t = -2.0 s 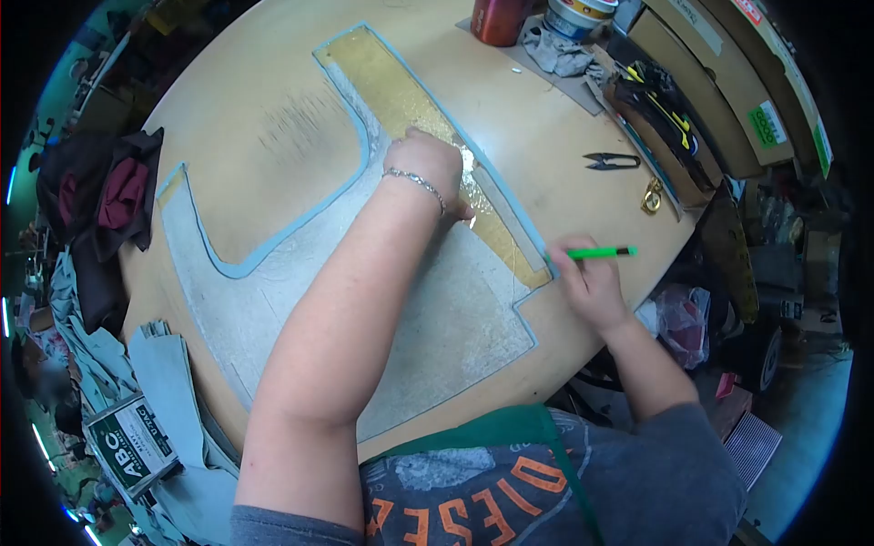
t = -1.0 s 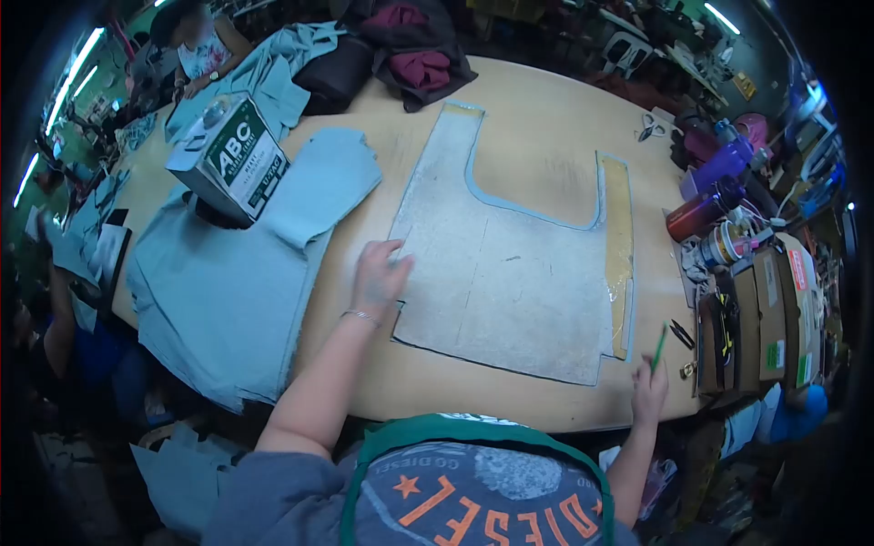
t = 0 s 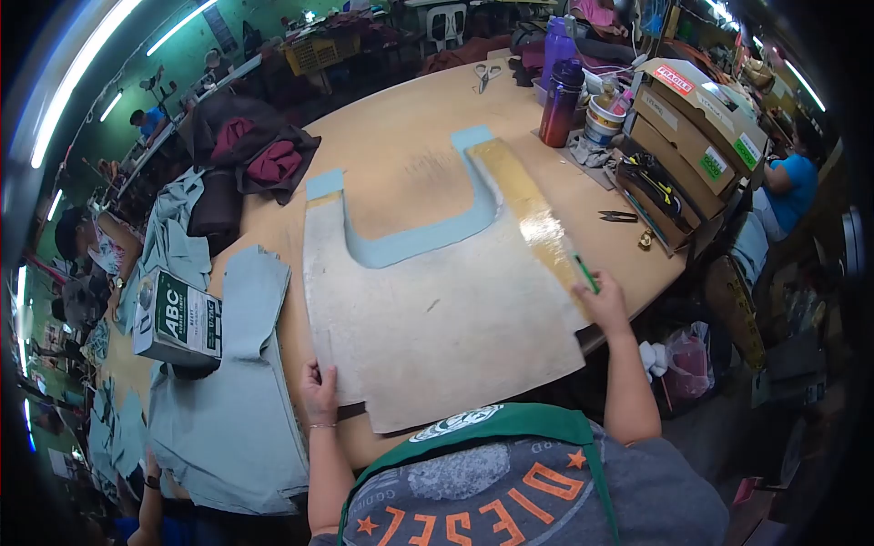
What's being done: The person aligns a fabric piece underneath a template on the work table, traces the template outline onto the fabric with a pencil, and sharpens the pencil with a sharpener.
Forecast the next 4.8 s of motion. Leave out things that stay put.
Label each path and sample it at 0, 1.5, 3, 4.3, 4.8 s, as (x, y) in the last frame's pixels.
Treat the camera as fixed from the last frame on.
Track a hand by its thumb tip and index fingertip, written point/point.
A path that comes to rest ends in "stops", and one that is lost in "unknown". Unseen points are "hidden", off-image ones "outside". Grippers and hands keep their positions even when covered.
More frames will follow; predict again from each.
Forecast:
grey U-shaped template with yellow tape: (440, 317) (490, 290) stops
light blue fabric piece: (426, 239) (230, 539) outside hidden hidden
green pencil: (589, 276) hidden (517, 274) (605, 356) (677, 300)
left hand: (332, 366)/(326, 357) outside (278, 525)/(278, 526) (210, 514)/(204, 503) (415, 375)/(410, 364)
right hand: (574, 285)/(584, 279) (554, 254)/(559, 249) (504, 261)/(489, 263) (593, 393)/(609, 344) (674, 305)/(680, 299)

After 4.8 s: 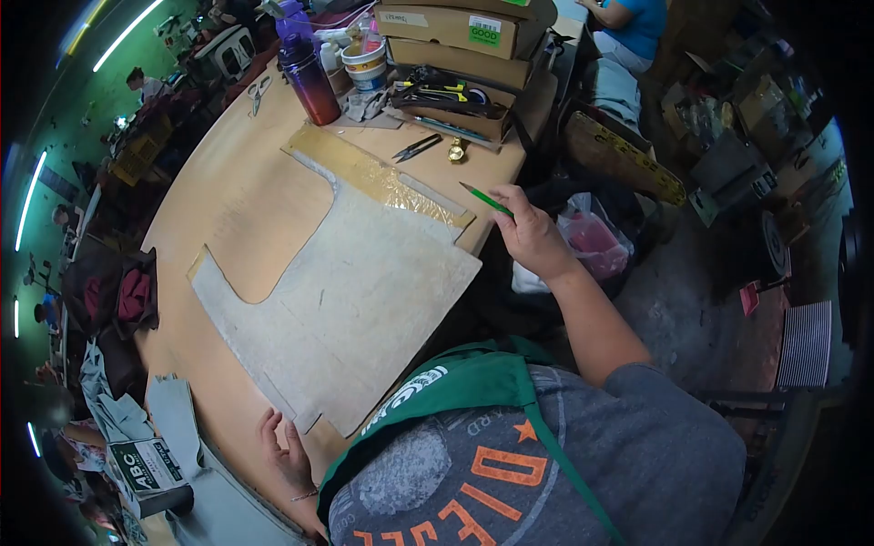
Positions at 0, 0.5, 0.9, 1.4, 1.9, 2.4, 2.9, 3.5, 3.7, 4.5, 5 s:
green pencil: (494, 205) (446, 137) (419, 168) (465, 119) (472, 126) (467, 126) (482, 99) (477, 134) (474, 120) (452, 135) (429, 143)
gold wristwatch: (457, 152) (453, 150) (453, 146) (452, 140) (461, 152) (463, 151) (458, 101) (458, 150) (455, 143) (440, 146) (435, 154)
left hand: (288, 425)/(279, 417) (324, 408)/(315, 401) (369, 279)/(371, 267) (369, 283)/(371, 275) (359, 310)/(361, 302) (357, 315)/(358, 305) (354, 315)/(355, 307) stops
right hand: (494, 212)/(498, 201) (447, 157)/(453, 135) (428, 173)/(431, 170) (445, 129)/(447, 126) (460, 145)/(466, 140) (457, 151)/(468, 139) (449, 116)/(461, 102) (456, 153)/(459, 141) (452, 143)/(458, 130) (445, 159)/(448, 131) (436, 161)/(438, 143)

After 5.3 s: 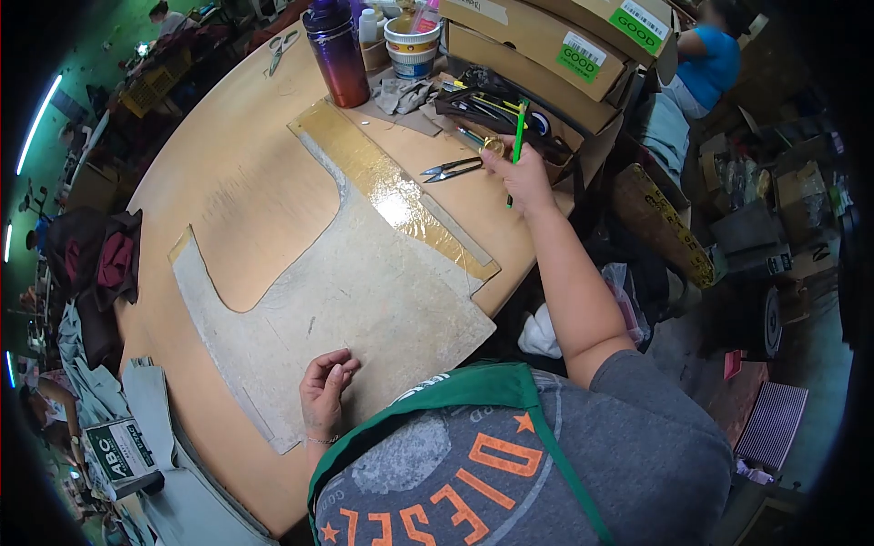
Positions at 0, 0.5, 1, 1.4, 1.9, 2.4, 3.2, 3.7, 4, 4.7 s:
green pencil: (518, 145) (508, 149) (480, 164) (506, 142) (534, 146) (523, 161) (501, 164) (445, 176) (518, 163) (505, 161)
gold wristwatch: (492, 147) (492, 169) (473, 182) (477, 160) (492, 157) (488, 171) (468, 193) (459, 190) (491, 187) (472, 191)
left hand: (339, 366)/(342, 353) (338, 367)/(341, 354) (337, 365)/(340, 353) (333, 367)/(336, 354) (323, 365)/(327, 354) (317, 366)/(323, 355) stops
right hand: (481, 151)/(490, 142) (481, 162)/(494, 156) (465, 184)/(477, 164) (470, 172)/(472, 146) (496, 151)/(501, 136) (491, 175)/(492, 155) (478, 196)/(487, 166) (458, 204)/(462, 182) (491, 184)/(497, 180) (485, 192)/(493, 171)

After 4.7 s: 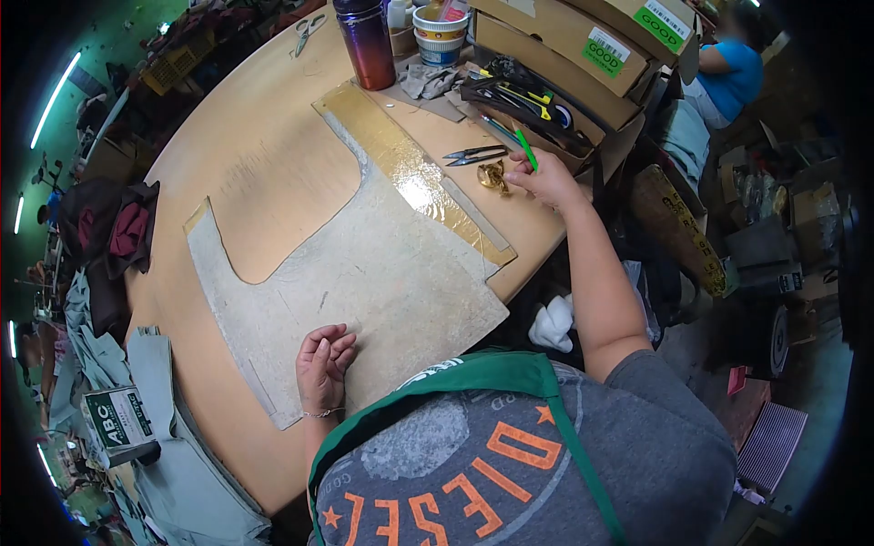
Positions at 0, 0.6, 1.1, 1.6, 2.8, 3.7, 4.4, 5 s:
green pencil: (527, 150) (520, 142) (517, 149) (526, 153) (464, 149) (541, 151) (587, 118) (535, 170)
gold wristwatch: (493, 177) (510, 167) (503, 169) (504, 171) hidden (516, 169) (528, 171) (526, 169)
right hand: (506, 179)/(515, 159) (498, 167)/(505, 160) (499, 167)/(510, 161) (502, 173)/(513, 162) (471, 168)/(479, 159) (518, 162)/(525, 160) (586, 126)/(591, 126) (525, 185)/(537, 166)

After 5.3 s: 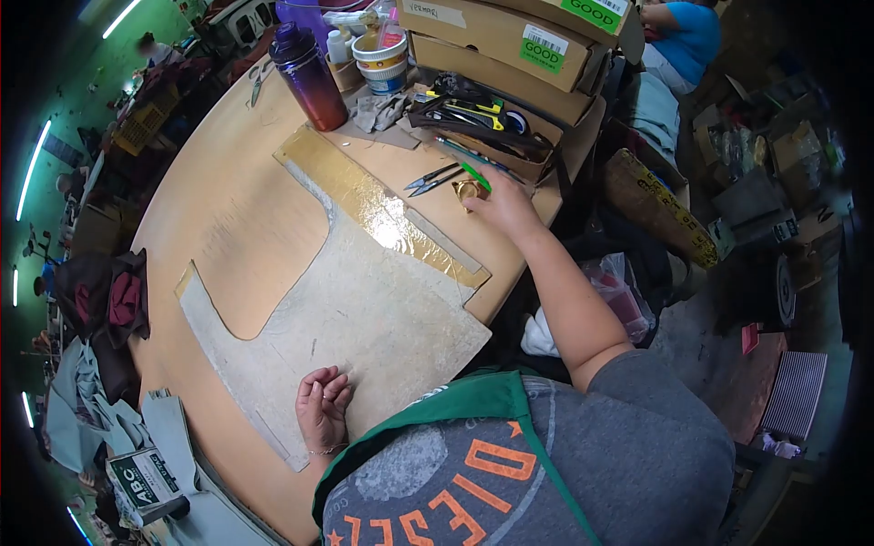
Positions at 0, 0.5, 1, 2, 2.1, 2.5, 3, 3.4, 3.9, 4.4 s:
green pencil: (477, 177) (466, 184) (475, 162) (462, 157) (490, 149) (506, 139) (384, 273) (391, 271) (379, 315) (383, 304)
gold wristwatch: (467, 191) (446, 200) (461, 172) (459, 166) (473, 173) (481, 168) (356, 328) (361, 321) (360, 360) (376, 349)
right hand: (468, 200)/(476, 174) (462, 208)/(467, 181) (446, 184)/(458, 172) (450, 176)/(462, 158) (465, 167)/(481, 156) (478, 153)/(487, 150) (357, 300)/(338, 288) (369, 286)/(350, 279) (370, 357)/(366, 350) (368, 340)/(379, 333)

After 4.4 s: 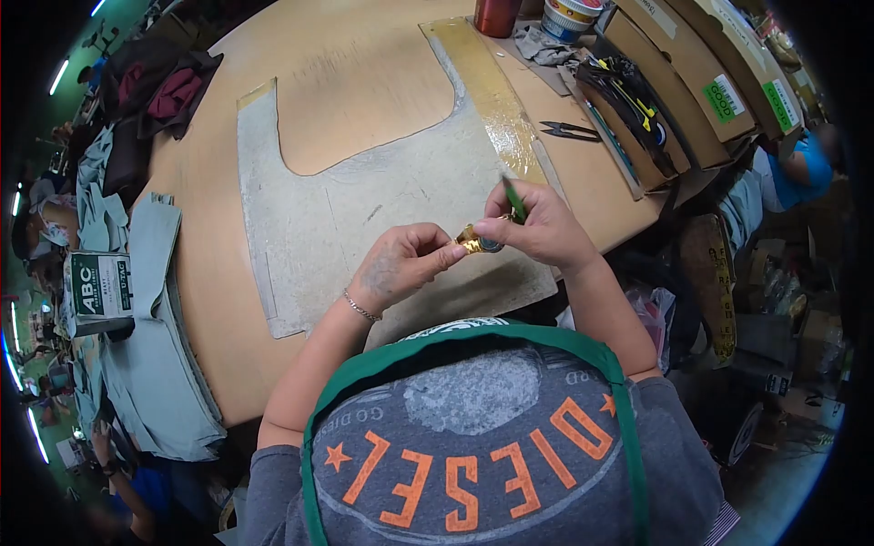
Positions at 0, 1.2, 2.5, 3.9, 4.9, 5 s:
green pencil: (515, 201) (499, 220) (653, 158) (631, 148) stops
gold wristwatch: (478, 240) (484, 241) (625, 139) (611, 150) (596, 155) (596, 156)
left hand: (461, 252)/(449, 261) (463, 254)/(468, 258) (446, 238)/(455, 230) (437, 234)/(448, 224) unknown
right hand: (480, 226)/(490, 227) (465, 260)/(473, 244) (614, 158)/(620, 155) (616, 155)/(623, 149) stops

